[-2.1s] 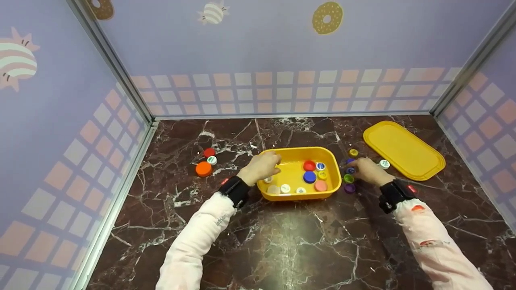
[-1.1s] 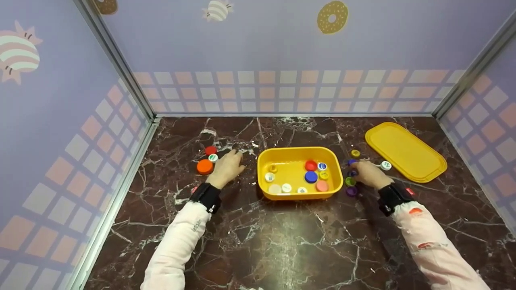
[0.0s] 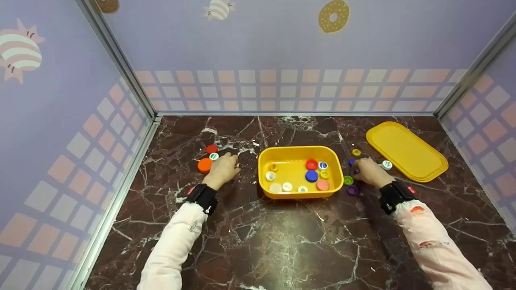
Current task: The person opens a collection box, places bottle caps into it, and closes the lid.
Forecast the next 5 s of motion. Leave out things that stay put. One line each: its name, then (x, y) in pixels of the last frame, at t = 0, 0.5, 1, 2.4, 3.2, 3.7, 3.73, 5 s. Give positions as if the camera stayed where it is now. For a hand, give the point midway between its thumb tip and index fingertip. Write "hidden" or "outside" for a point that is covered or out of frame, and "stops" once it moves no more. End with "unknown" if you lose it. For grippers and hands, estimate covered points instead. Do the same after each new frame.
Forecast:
blue bottle cap with white print: (356, 171) (344, 157) (321, 156) (299, 168) stops
left hand: (234, 164) (227, 168) (220, 173) (218, 169) (211, 158) (207, 161) (207, 160) (205, 156)
right hand: (350, 170) (338, 155) (313, 156) (301, 160) (311, 155) (322, 150) (322, 150) (351, 157)

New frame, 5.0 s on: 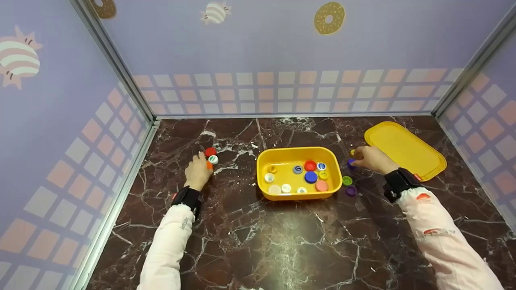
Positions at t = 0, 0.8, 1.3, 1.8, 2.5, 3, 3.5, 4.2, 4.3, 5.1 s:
large orange bottle cap: (207, 165) (233, 151) (254, 149) (275, 155) (286, 167) (285, 172) (284, 176) stops
left hand: (204, 158) (231, 146) (252, 145) (272, 150) (284, 160) (286, 164) (286, 165) (284, 167) (283, 167) (279, 170)
right hand: (350, 157) (356, 162) (361, 164) (364, 166) (362, 167) (362, 168) (363, 169) (357, 166) (356, 165) (344, 159)

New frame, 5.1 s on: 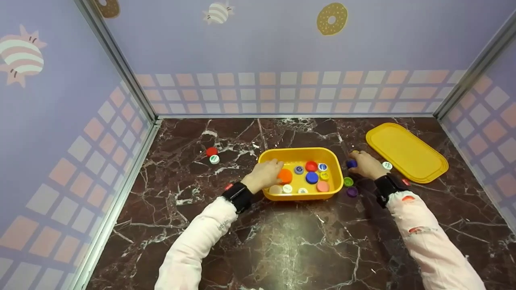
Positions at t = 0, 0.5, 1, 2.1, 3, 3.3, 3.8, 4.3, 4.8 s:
dark blue bottle cap: (352, 164) (354, 166) (354, 164) (345, 151) (322, 163) (316, 170) (309, 178) (309, 188) (310, 188)
left hand: (280, 170) (275, 167) (257, 154) (230, 166) (220, 172) (222, 169) stops
right hand: (345, 160) (348, 165) (347, 163) (339, 150) (316, 162) (311, 170) (306, 176) (305, 178) (305, 174)

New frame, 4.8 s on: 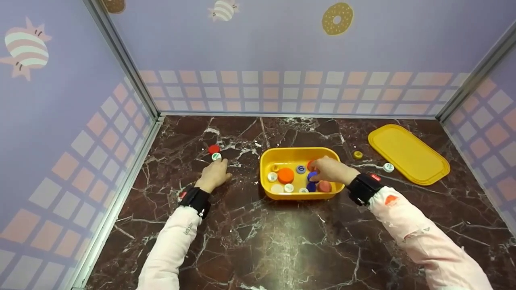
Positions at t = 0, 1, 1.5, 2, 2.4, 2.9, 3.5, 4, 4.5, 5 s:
white bottle cap with green logo: (216, 156) hidden hidden hidden hidden (221, 147) (249, 152) (275, 157) (297, 164) (305, 173)
left hand: (226, 167) (219, 155) (221, 154) (219, 155) (217, 155) (223, 151) (245, 144) (273, 154) (290, 167) (299, 175)
right hand: (307, 173) (328, 159) (343, 158) (354, 160) (358, 164) (360, 167) (360, 168) (366, 171) (368, 173) (374, 174)

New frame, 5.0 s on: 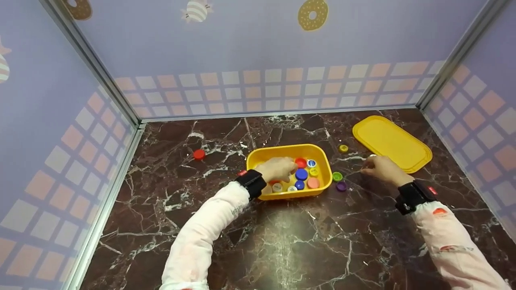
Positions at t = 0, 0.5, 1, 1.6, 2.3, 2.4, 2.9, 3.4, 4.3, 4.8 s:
white bottle cap with green logo: (292, 172) (288, 181) stops
green bottle cap: (337, 176) (337, 176) (337, 176) (337, 176) (336, 173) (336, 173) (341, 166) (346, 156) (329, 151) (310, 156)
left hand: (286, 174) (286, 175) (289, 175) (285, 174) (275, 168) (274, 168) (265, 162) (252, 158) (224, 169) (214, 174)
right hand: (359, 167) (360, 168) (353, 168) (335, 171) (327, 173) (327, 173) (333, 166) (340, 155) (323, 151) (302, 157)

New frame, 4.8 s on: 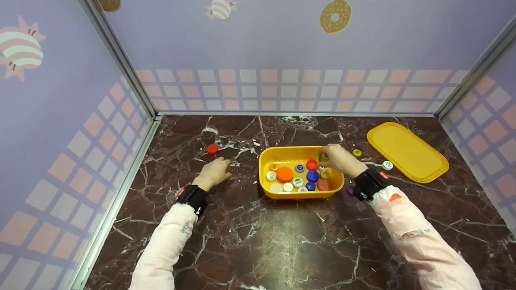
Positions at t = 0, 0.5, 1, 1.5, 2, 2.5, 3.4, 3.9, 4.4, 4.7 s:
green bottle cap: (323, 158) (308, 165) (303, 172) stops
red bottle cap: (212, 149) (212, 149) (212, 149) (212, 149) (212, 149) (212, 149) hidden hidden hidden (231, 145)
left hand: (226, 170) (223, 171) (221, 170) (222, 167) (222, 152) (220, 149) (219, 147) (217, 146) (220, 149) (228, 142)
right hand: (315, 159) (301, 166) (299, 168) (304, 164) (313, 163) (328, 154) (347, 155) (352, 155) (360, 158) (364, 161)

